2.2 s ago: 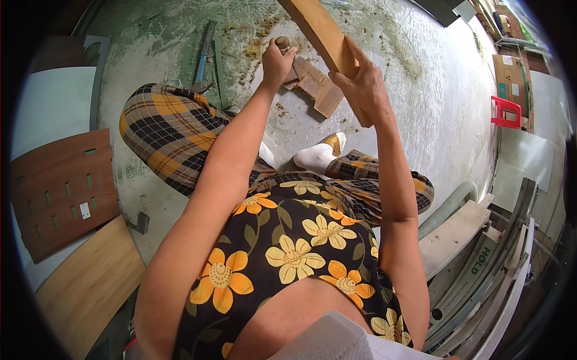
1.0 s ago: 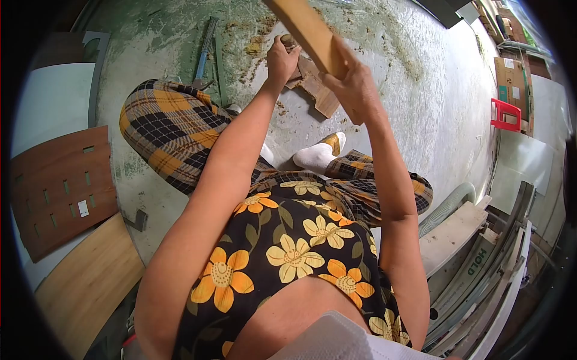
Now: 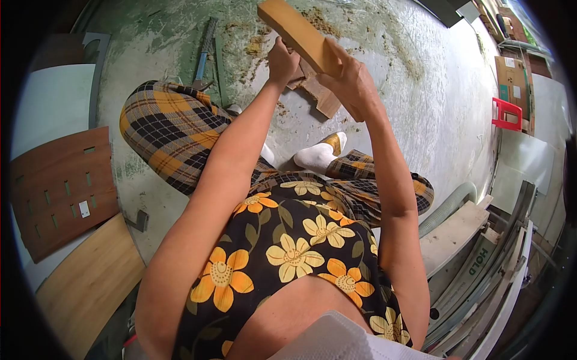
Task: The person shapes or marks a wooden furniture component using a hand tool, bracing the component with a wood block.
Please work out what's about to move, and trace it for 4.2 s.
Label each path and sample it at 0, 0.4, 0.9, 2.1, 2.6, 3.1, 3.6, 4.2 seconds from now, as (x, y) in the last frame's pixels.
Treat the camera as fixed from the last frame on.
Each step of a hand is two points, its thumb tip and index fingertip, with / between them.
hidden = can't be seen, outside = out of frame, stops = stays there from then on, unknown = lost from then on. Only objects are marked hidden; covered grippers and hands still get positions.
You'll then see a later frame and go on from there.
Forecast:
long light wooden block: (314, 49) (331, 38) (330, 44) (315, 56) (336, 45) (324, 53) (329, 49) (324, 53)
right hand: (323, 78)/(332, 39) (331, 68)/(346, 25) (333, 74)/(347, 33) (325, 83)/(335, 46) (337, 75)/(352, 36) (330, 81)/(341, 44) (331, 80)/(346, 46) (329, 84)/(342, 49)

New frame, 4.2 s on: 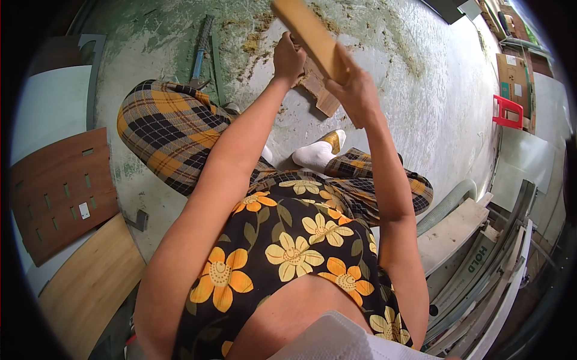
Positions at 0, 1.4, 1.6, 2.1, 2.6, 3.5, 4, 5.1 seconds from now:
long light wooden block: (323, 50) (340, 42) (321, 53) (321, 57) (337, 47) (341, 48) (335, 49) (328, 57)
right hand: (328, 83)/(341, 47) (339, 73)/(354, 32) (328, 82)/(337, 47) (327, 82)/(340, 48) (337, 79)/(354, 42) (336, 80)/(355, 39) (335, 82)/(352, 46) (332, 90)/(348, 57)

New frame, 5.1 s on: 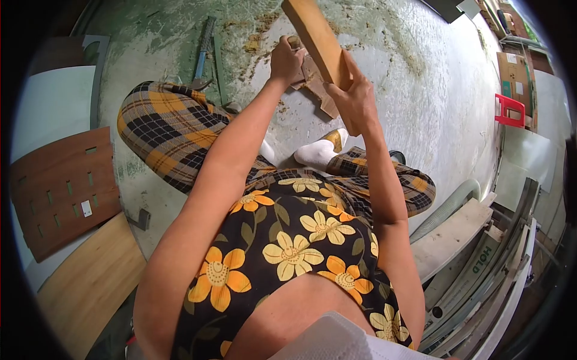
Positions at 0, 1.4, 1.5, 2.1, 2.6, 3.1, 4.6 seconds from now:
long light wooden block: (326, 54) (410, 129) (408, 128) (406, 122) (411, 125) (408, 127) (357, 133)
wooden-handled chisel: (295, 49) (337, 108) (336, 107) (337, 102) (337, 98) (336, 97) (330, 103)
left hand: (304, 46)/(292, 38) (345, 112)/(352, 109) (345, 111)/(352, 107) (346, 106)/(352, 100) (344, 103)/(350, 94) (344, 104)/(349, 94) (341, 109)/(350, 104)
right hand: (330, 86)/(346, 54) (395, 142)/(414, 130) (393, 141)/(412, 130) (382, 143)/(408, 128) (384, 149)/(412, 134) (381, 150)/(410, 136) (340, 146)/(367, 134)

